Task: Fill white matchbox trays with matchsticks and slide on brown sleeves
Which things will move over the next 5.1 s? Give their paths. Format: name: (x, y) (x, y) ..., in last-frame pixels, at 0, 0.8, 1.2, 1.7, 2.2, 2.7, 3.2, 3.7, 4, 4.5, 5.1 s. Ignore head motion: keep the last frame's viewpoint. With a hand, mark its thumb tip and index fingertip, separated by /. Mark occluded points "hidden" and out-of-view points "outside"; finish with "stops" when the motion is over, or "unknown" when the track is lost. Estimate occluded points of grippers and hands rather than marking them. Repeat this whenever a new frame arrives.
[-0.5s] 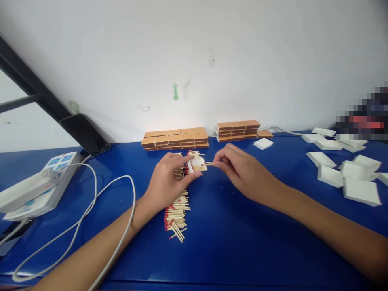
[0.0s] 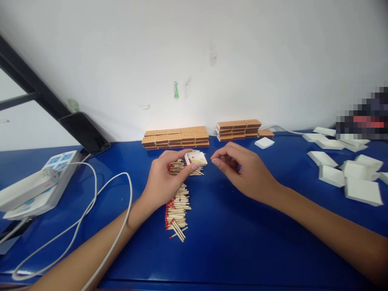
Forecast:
white matchbox tray: (196, 158) (185, 150) (189, 154) (192, 158) (195, 158) (205, 168) (189, 153) (187, 153) (190, 155) (205, 171) (197, 160)
red-tipped matchstick: hidden hidden hidden (229, 154) (224, 156) (208, 164) hidden hidden hidden hidden hidden
left hand: (198, 165)/(195, 152) (187, 154)/(183, 145) (190, 159)/(186, 147) (194, 163)/(189, 150) (196, 165)/(192, 152) (207, 174)/(205, 159) (190, 157)/(185, 146) (189, 157)/(184, 147) (192, 161)/(186, 149) (209, 179)/(207, 163) (201, 169)/(199, 157)
right hand: (215, 160)/(214, 162) (213, 167)/(214, 171) (220, 156)/(233, 163) (235, 157)/(238, 162) (230, 154)/(233, 159) (215, 165)/(215, 169) (199, 174)/(201, 172) (214, 173)/(215, 176) (216, 171)/(217, 175) (213, 170)/(215, 172) (213, 162)/(212, 166)

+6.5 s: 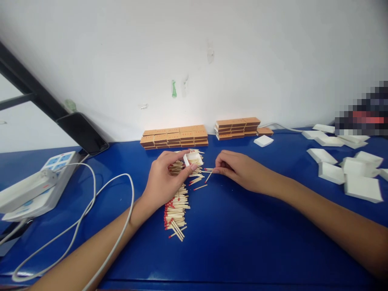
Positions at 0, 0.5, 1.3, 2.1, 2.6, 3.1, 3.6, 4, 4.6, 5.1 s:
white matchbox tray: (193, 159) (194, 161) (201, 166) (184, 149) (185, 150) (186, 151) (192, 158) (205, 168) (191, 154) (189, 154)
small bunch of red-tipped matchsticks: hidden (210, 177) (210, 177) (210, 177) (207, 177) (210, 180) (212, 165) (209, 169) hidden hidden
left hand: (195, 165)/(192, 152) (195, 166)/(192, 153) (204, 171)/(200, 158) (186, 153)/(180, 143) (187, 156)/(181, 144) (189, 157)/(182, 146) (195, 164)/(190, 151) (207, 180)/(206, 158) (195, 161)/(189, 149) (192, 161)/(186, 148)
right hand: (212, 168)/(220, 172) (213, 162)/(221, 165) (214, 162)/(217, 166) (212, 167)/(208, 166) (211, 174)/(213, 176) (214, 178)/(219, 181) (215, 164)/(221, 168) (215, 166)/(217, 170) (212, 175)/(211, 174) (205, 185)/(203, 187)

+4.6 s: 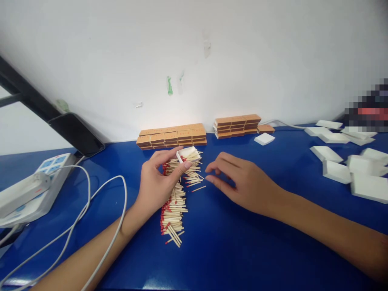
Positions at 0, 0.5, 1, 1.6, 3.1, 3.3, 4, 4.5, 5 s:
white matchbox tray: (187, 154) (186, 155) (187, 155) (184, 152) (193, 162) (202, 169) (186, 156) stops
red-tipped matchstick: (199, 188) (197, 190) (195, 189) (199, 192) (208, 165) (207, 170) hidden hidden hidden
left hand: (191, 162)/(186, 149) (188, 162)/(183, 148) (189, 163)/(183, 148) (187, 160)/(179, 145) (196, 173)/(191, 153) (205, 184)/(203, 158) (187, 162)/(182, 149) stops
right hand: (210, 176)/(209, 175) (203, 187)/(201, 189) (202, 185)/(203, 188) (204, 188)/(207, 190) (218, 162)/(218, 167) (217, 168)/(216, 172) (198, 181)/(200, 181) (202, 181)/(205, 184) (197, 209)/(202, 208)

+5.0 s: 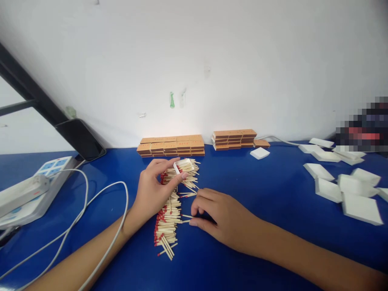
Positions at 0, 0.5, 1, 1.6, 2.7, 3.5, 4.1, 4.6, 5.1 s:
white matchbox tray: (184, 167) (186, 169) (201, 186) (188, 169) (186, 169) (186, 169) (190, 172) (200, 184) (188, 170)
small bunch of red-tipped matchsticks: (187, 218) (204, 180) (202, 184) hidden hidden hidden hidden hidden hidden
small bunch of red-tipped matchsticks: hidden hidden hidden (190, 195) (188, 200) (192, 200) (202, 177) (202, 182) hidden
left hand: (184, 173)/(181, 158) (189, 177)/(184, 161) (203, 198)/(203, 174) (190, 177)/(186, 161) (190, 176)/(185, 161) (189, 176)/(185, 161) (194, 182)/(189, 165) (203, 196)/(201, 177) (191, 176)/(187, 164)
right hand: (192, 220)/(198, 220) (210, 178)/(214, 181) (209, 180)/(210, 184) (198, 193)/(197, 194) (195, 197)/(195, 200) (199, 201)/(201, 202) (210, 175)/(212, 180) (208, 179)/(209, 184) (203, 187)/(202, 189)

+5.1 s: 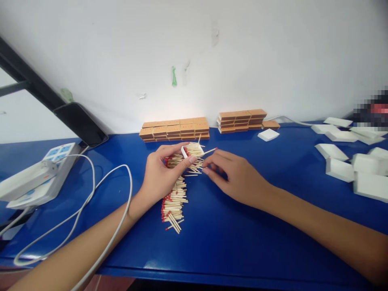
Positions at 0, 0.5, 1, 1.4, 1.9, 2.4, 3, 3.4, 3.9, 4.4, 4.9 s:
white matchbox tray: (192, 151) (188, 148) (189, 148) (189, 149) (188, 148) (188, 149) (189, 149) (190, 151) (199, 158) (197, 157) (197, 156)
red-tipped matchstick: (210, 151) (215, 178) (211, 180) hidden hidden hidden hidden hidden hidden hidden hidden
small bunch of red-tipped matchsticks: hidden hidden hidden hidden hidden (189, 180) (192, 181) (207, 160) (202, 158) hidden hidden
left hand: (195, 157)/(191, 145) (191, 154)/(185, 139) (191, 154)/(185, 141) (192, 154)/(186, 140) (191, 154)/(186, 139) (191, 154)/(186, 140) (191, 155)/(187, 140) (194, 158)/(187, 143) (203, 171)/(199, 150) (201, 166)/(197, 148) (199, 164)/(196, 147)
right hand: (207, 168)/(206, 170) (216, 157)/(214, 160) (214, 175)/(219, 180) (212, 167)/(199, 165) (197, 178)/(189, 176) (194, 179)/(196, 180) (199, 178)/(200, 182) (213, 158)/(214, 162) (211, 159)/(210, 163) (217, 147)/(216, 150) (209, 168)/(211, 166)

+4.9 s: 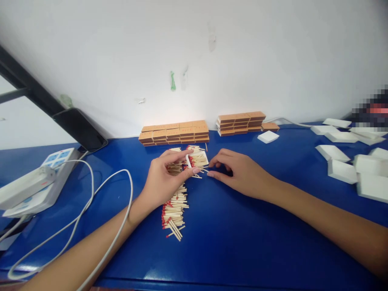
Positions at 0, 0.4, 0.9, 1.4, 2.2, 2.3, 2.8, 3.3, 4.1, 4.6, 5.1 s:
white matchbox tray: (197, 160) (198, 160) (196, 160) (200, 163) (201, 164) (202, 164) (204, 165) (205, 167) (193, 154) stops
red-tipped matchstick: (205, 171) (205, 167) (214, 149) (204, 162) hidden hidden hidden hidden hidden hidden hidden
small bunch of red-tipped matchsticks: hidden hidden hidden hidden hidden hidden hidden hidden hidden (200, 175) (212, 170)
left hand: (199, 168)/(196, 151) (200, 168)/(197, 152) (198, 168)/(195, 151) (204, 173)/(198, 154) (206, 176)/(199, 155) (207, 176)/(199, 155) (207, 178)/(201, 156) (208, 181)/(203, 156) (197, 165)/(189, 146) (195, 162)/(188, 145) (196, 164)/(191, 147)
right hand: (210, 172)/(212, 170) (206, 169)/(212, 172) (223, 147)/(225, 152) (212, 164)/(216, 169) (213, 166)/(216, 170) (214, 165)/(216, 169) (213, 158)/(213, 160) (214, 159)/(213, 163) (212, 167)/(214, 168) (204, 173)/(207, 178) (214, 172)/(219, 174)

